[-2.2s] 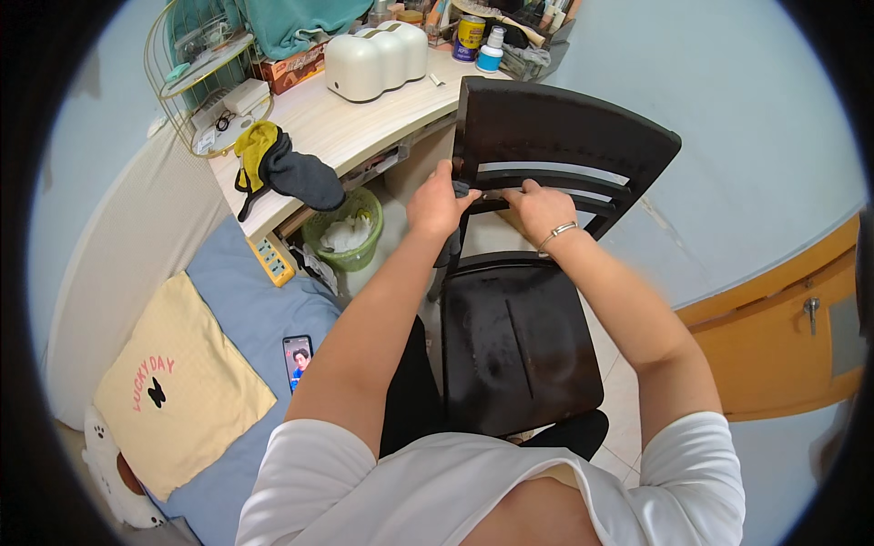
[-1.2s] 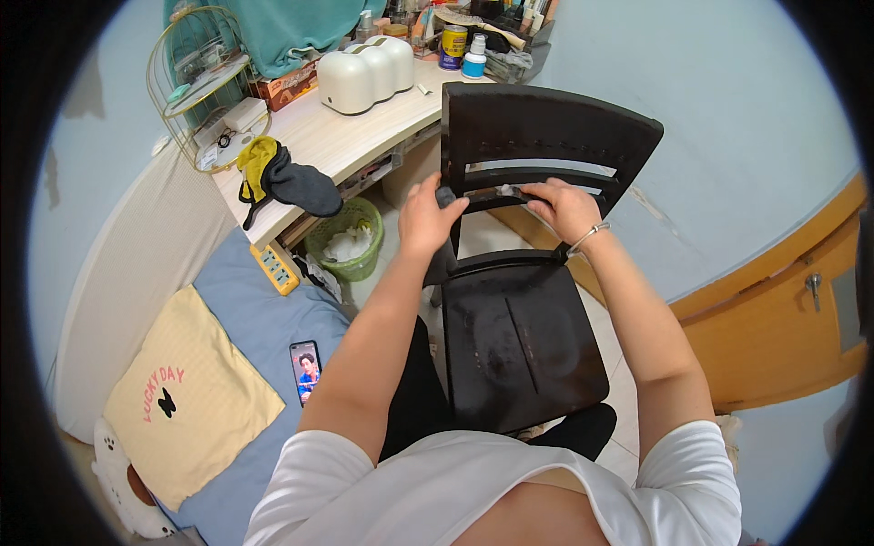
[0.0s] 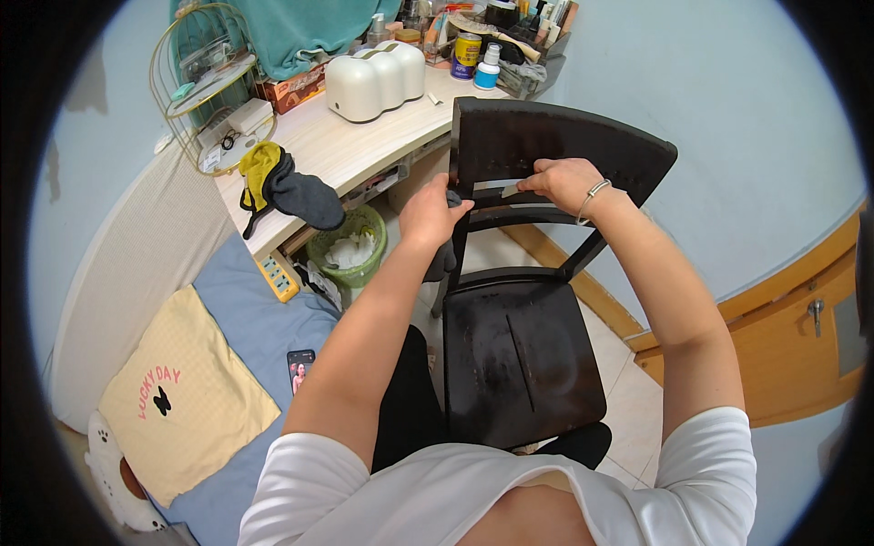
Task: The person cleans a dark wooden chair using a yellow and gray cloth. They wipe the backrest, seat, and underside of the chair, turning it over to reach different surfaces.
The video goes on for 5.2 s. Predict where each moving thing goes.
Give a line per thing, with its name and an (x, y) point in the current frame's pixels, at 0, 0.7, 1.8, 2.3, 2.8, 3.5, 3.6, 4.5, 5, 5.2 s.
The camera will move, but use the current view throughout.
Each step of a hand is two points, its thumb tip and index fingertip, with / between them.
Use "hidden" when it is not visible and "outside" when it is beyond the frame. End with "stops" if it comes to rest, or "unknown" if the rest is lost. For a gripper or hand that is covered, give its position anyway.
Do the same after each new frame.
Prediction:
small metal scraper with black handle: (513, 190) (510, 190) (504, 188) (514, 189) (515, 190) (492, 186) (491, 186) (514, 191) (520, 190) (509, 188)
right hand: (538, 191)/(523, 187) (537, 191)/(523, 191) (537, 191)/(519, 191) (544, 192)/(524, 188) (543, 190)/(522, 187) (517, 207)/(500, 190) (517, 205)/(502, 190) (534, 199)/(525, 192) (536, 192)/(528, 190) (531, 191)/(522, 188)

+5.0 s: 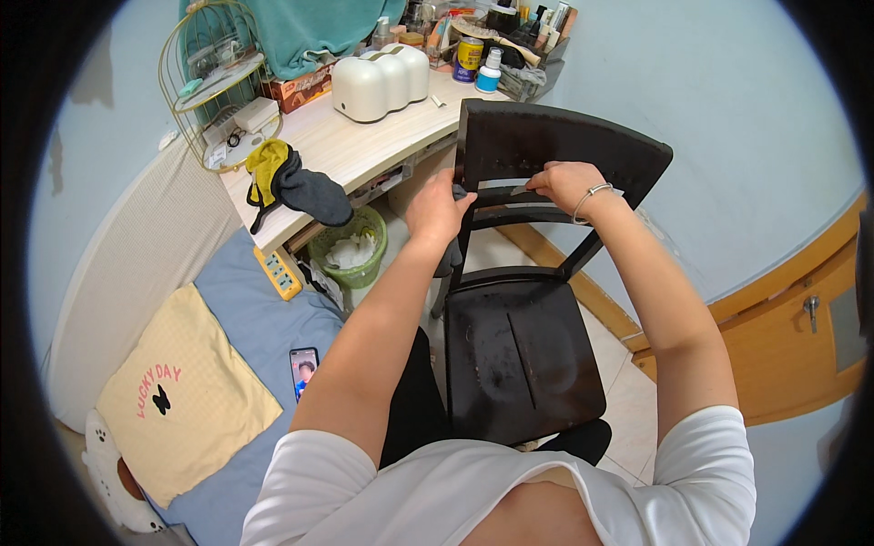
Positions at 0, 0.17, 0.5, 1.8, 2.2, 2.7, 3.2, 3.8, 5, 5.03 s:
small metal scraper with black handle: (522, 190) (511, 187) (514, 188) (519, 190) (517, 190) (513, 191) (500, 188) (518, 189) (522, 237) (520, 241)
gray and yellow cleaning cloth: (452, 248) (451, 250) (452, 249) hidden hidden hidden hidden hidden (467, 297) (465, 299)
right hand: (537, 192)/(529, 189) (532, 190)/(524, 187) (531, 191)/(524, 188) (535, 190)/(526, 188) (536, 191)/(527, 187) (533, 190)/(523, 188) (519, 192)/(510, 189) (537, 196)/(527, 191) (535, 255)/(529, 233) (532, 259)/(525, 237)

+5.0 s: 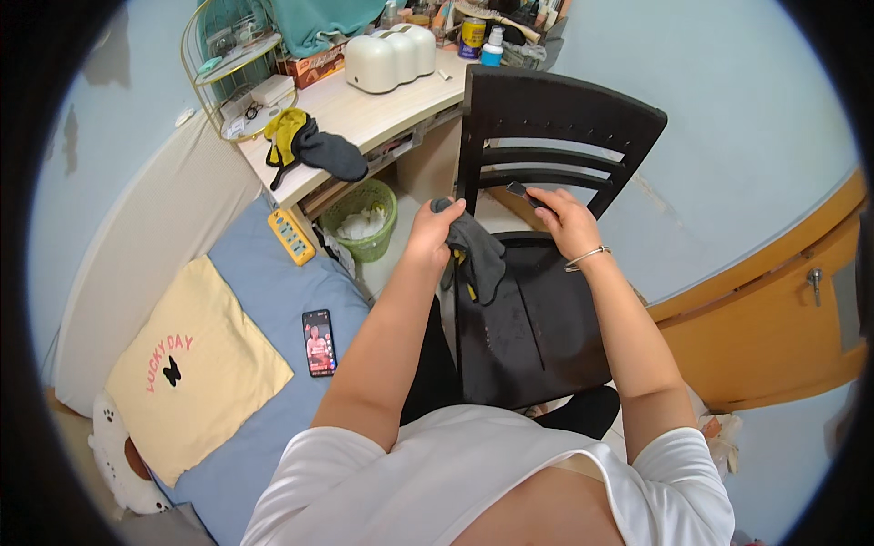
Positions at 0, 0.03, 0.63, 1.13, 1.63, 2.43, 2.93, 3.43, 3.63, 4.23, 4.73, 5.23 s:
small metal scraper with black handle: (526, 195) (523, 199) (466, 219) (454, 205) (443, 221) (487, 178) (512, 154) (501, 154) (497, 154) (484, 155) (610, 165) (557, 176)
gray and yellow cleaning cloth: (475, 254) (473, 256) (425, 256) (442, 239) (434, 236) (525, 220) (501, 182) (498, 187) (530, 182) (498, 197) (594, 196) (523, 188)
left hand: (458, 197)/(453, 200) (455, 199)/(451, 200) (416, 209)/(413, 201) (420, 197)/(427, 206) (407, 202)/(419, 206) (531, 186)/(530, 179) (473, 152)/(462, 140) (475, 121)/(461, 117) stops
right hand: (538, 211)/(532, 191) (535, 216)/(529, 195) (476, 234)/(469, 217) (469, 222)/(461, 208) (460, 243)/(453, 223) (531, 223)/(525, 225) (509, 175)/(514, 155) (523, 183)/(515, 156) (538, 180)/(537, 156) (506, 166)/(500, 151) (613, 172)/(614, 160) (543, 174)/(547, 167)

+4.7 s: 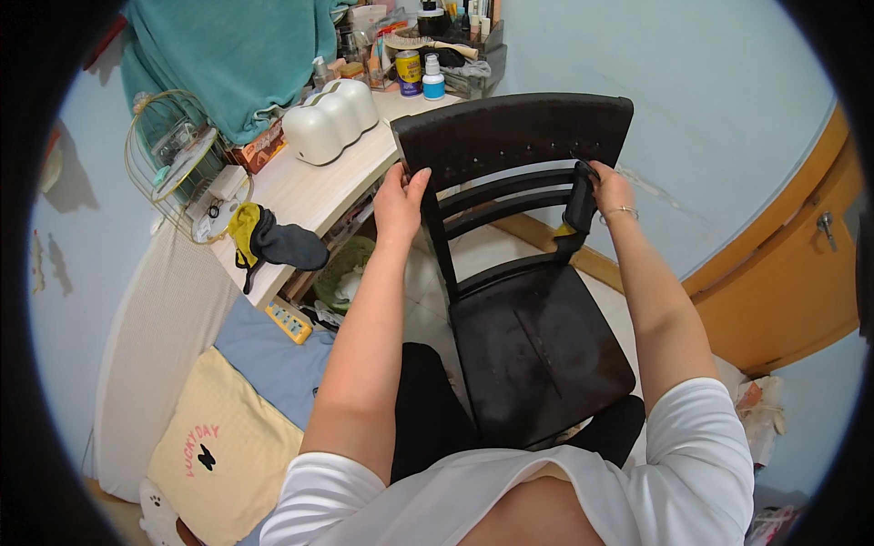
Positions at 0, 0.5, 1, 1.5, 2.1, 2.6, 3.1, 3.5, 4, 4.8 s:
small metal scraper with black handle: (587, 169) (530, 199) (452, 225) (528, 190) (499, 201) (490, 233) (480, 271) (479, 295) (504, 224) (478, 213)
gray and yellow cleaning cloth: (578, 207) (498, 221) (445, 258) (534, 211) (494, 238) (533, 220) (456, 297) (468, 313) (446, 264) (454, 260)
left hand: (426, 170)/(412, 168) (427, 166)/(410, 165) (428, 167)/(412, 165) (432, 166)/(416, 166) (430, 166)/(414, 166) (432, 166)/(415, 165) (436, 279)/(433, 276) (458, 293)/(465, 295) (444, 235)/(423, 223) (456, 229)/(430, 214)
right hand: (592, 176)/(590, 163) (515, 201)/(518, 192) (458, 233)/(456, 221) (531, 209)/(531, 197) (513, 215)/(510, 202) (538, 201)/(542, 195) (460, 280)/(462, 277) (473, 316)/(470, 310) (515, 235)/(510, 219) (506, 214)/(490, 209)

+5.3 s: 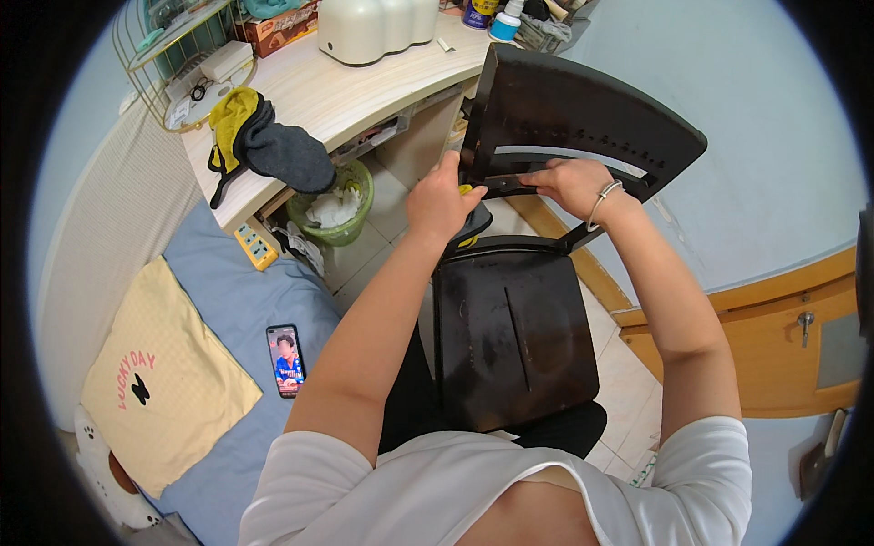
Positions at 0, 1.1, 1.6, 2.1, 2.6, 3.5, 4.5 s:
small metal scraper with black handle: (511, 182) (511, 180) (507, 178) (519, 191) (517, 235) (510, 251) (504, 185)
gray and yellow cleaning cloth: (470, 222) (470, 222) (470, 222) (469, 223) (452, 254) (386, 228) (459, 230)
left hand: (481, 190)/(457, 165) (481, 190)/(459, 164) (481, 190)/(458, 163) (480, 191)/(457, 165) (450, 219)/(428, 206) (392, 201)/(373, 192) (473, 200)/(455, 173)
right hand: (542, 192)/(526, 182) (537, 192)/(526, 187) (538, 189)/(526, 186) (544, 198)/(530, 192) (538, 254)/(526, 231) (523, 264)/(519, 249) (539, 200)/(517, 190)

